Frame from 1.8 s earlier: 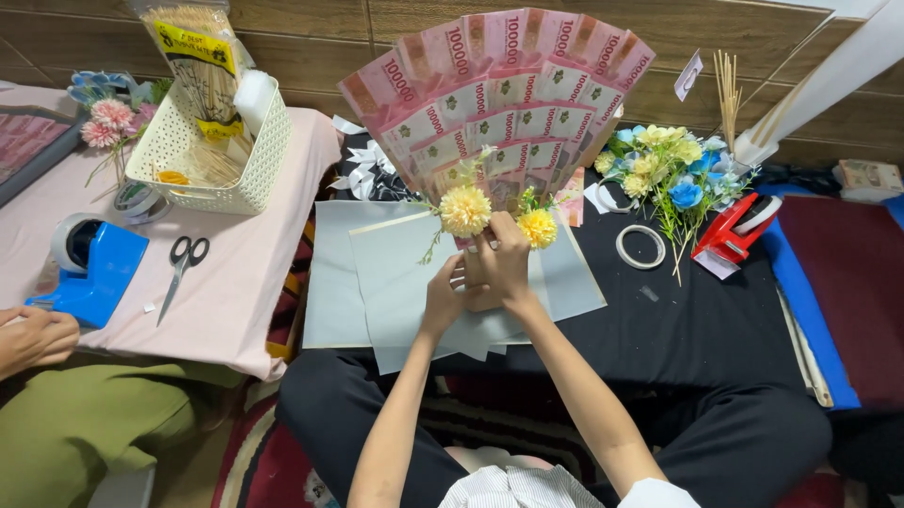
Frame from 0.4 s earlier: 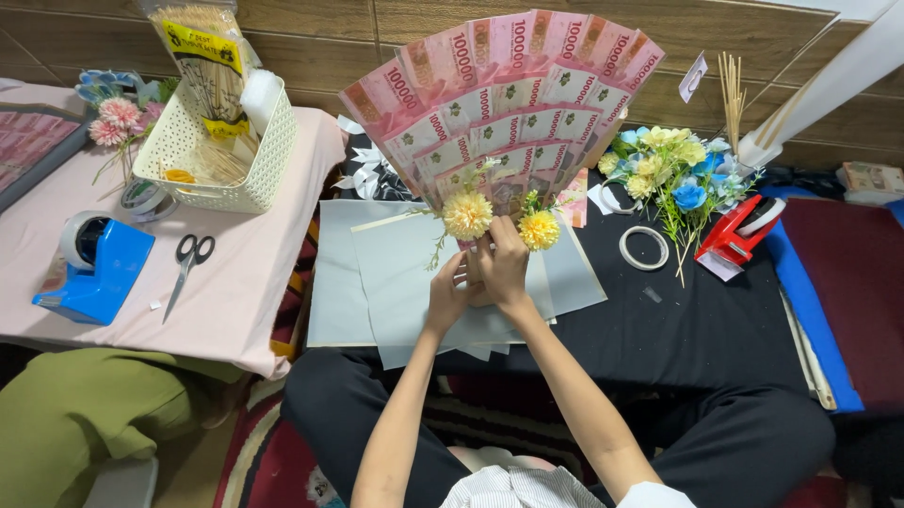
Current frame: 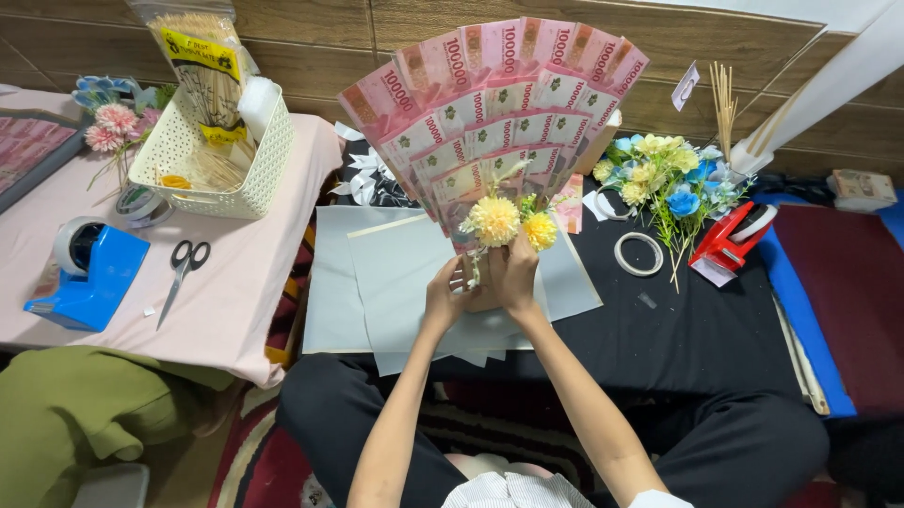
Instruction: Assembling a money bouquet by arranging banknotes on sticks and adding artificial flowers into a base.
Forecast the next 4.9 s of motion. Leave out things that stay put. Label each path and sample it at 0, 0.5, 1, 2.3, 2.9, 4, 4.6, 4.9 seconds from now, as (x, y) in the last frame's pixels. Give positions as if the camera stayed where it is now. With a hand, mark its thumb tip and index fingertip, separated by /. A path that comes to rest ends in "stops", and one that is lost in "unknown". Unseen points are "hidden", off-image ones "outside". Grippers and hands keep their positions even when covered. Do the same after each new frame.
peach-yellow pompom flower: (494, 220) (474, 212) (467, 215) (467, 235) (470, 240) (477, 237) stops
right hand: (499, 241)/(494, 237) (483, 227)/(486, 232) (480, 231)/(482, 238) (486, 244)/(478, 249) (490, 246)/(481, 214) (473, 277)/(479, 246) (478, 275)/(475, 234) (498, 258)/(507, 225)

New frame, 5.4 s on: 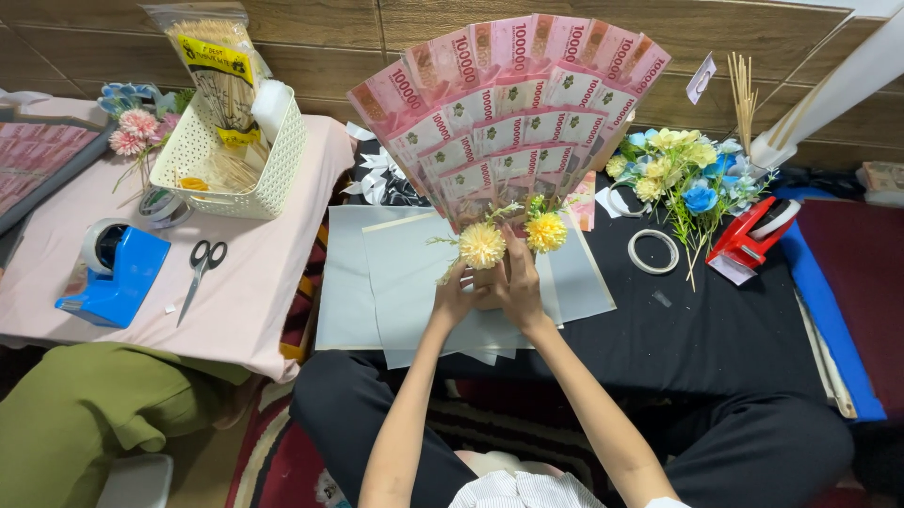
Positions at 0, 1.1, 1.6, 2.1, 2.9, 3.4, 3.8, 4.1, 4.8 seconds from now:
money bouquet with cardboard base: (506, 145) (494, 134) (493, 142) (488, 134) (487, 138) (504, 143) (511, 144) stops
yellow artificial rose: (657, 169) (657, 169) (657, 169) (674, 162) (687, 156) (710, 169) (562, 229) (525, 208) (518, 206)
right hand: (500, 258)/(504, 226) (647, 264)/(645, 251) (654, 208)/(653, 187) (671, 189)/(678, 172) (685, 170)/(680, 172) (688, 177)/(696, 176) (545, 242)/(553, 237) (520, 222)/(524, 233) (518, 221)/(523, 231)

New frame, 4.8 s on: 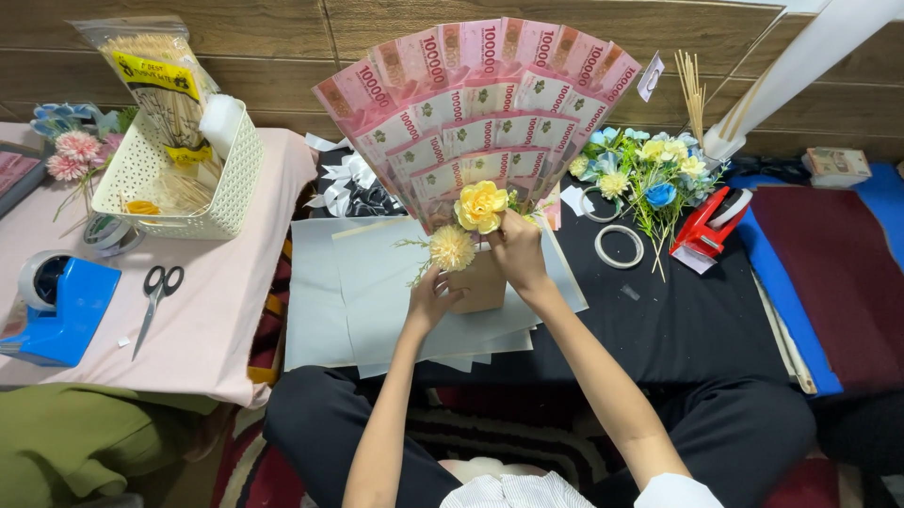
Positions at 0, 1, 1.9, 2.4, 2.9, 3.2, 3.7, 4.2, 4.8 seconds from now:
money bouquet with cardboard base: (476, 147) (473, 148) (473, 146) (475, 144) (474, 143) (474, 147) (459, 144) (443, 134) (442, 135)
yellow artificial rose: (482, 206) (487, 220) (487, 216) (488, 222) (487, 224) (478, 215) stops
left hand: (469, 294)/(454, 267) (469, 290)/(454, 270) (470, 289)/(453, 269) (469, 288)/(449, 269) (468, 291)/(450, 267) (468, 292)/(451, 268) (470, 291)/(444, 258) (462, 284)/(435, 256) (461, 285)/(434, 259)
right hand: (483, 220)/(489, 230) (483, 237)/(493, 253) (484, 226)/(489, 234) (483, 235)/(491, 256) (491, 253)/(494, 250) (524, 236)/(530, 217) (518, 242)/(516, 217) (640, 241)/(643, 230) (630, 205)/(627, 202)

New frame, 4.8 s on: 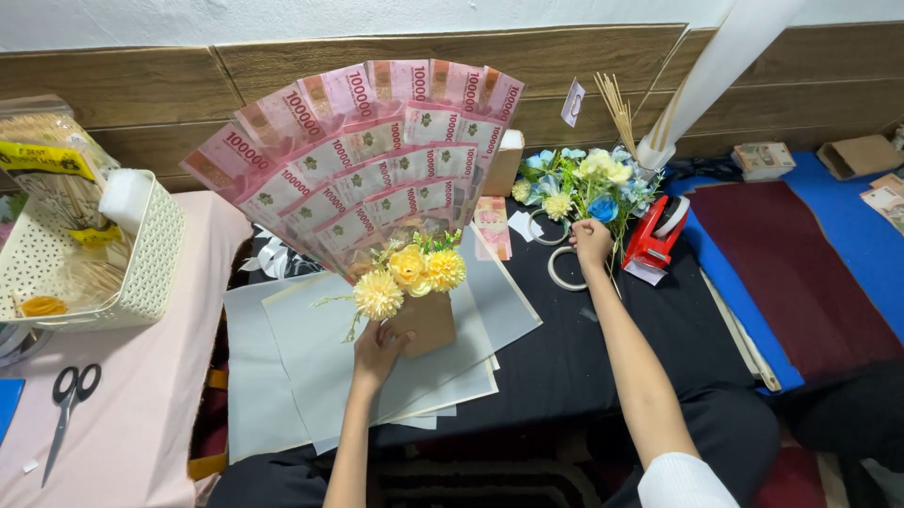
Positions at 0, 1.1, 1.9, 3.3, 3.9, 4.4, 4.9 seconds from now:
pale yellow flower sprig with leaves: (596, 167) (484, 286) (486, 285) (546, 227) stops
cream pompom flower: (557, 206) (557, 206) (557, 206) (557, 206) (550, 209) (558, 198) (578, 193)
right hand: (576, 227)/(574, 224) (535, 320)/(538, 319) (521, 296)/(522, 296) (570, 212)/(569, 210) (563, 214)/(567, 208) (576, 210)/(573, 198) (585, 211)/(580, 203)

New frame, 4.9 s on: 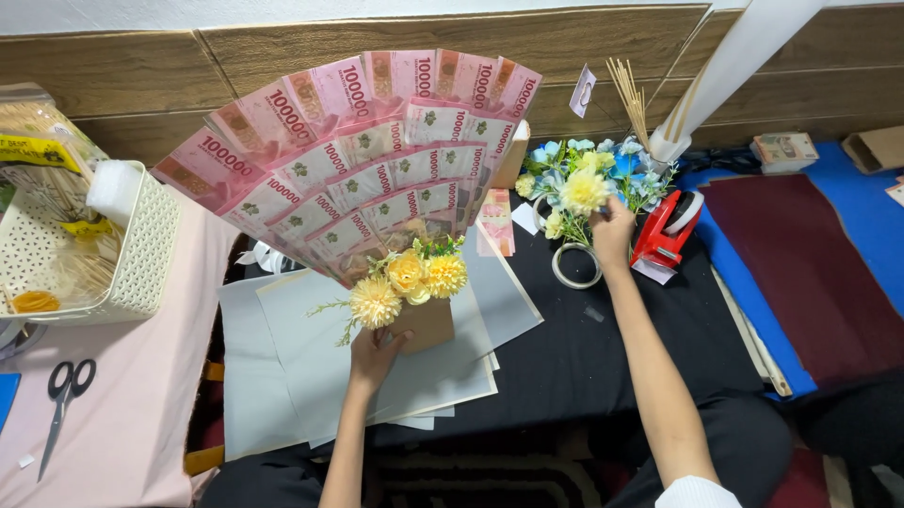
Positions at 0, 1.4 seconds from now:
cream pompom flower: (585, 190) (530, 251)
small pale yellow carnation: (525, 185) (537, 164)
right hand: (592, 209)/(588, 201) (543, 174)/(543, 168)

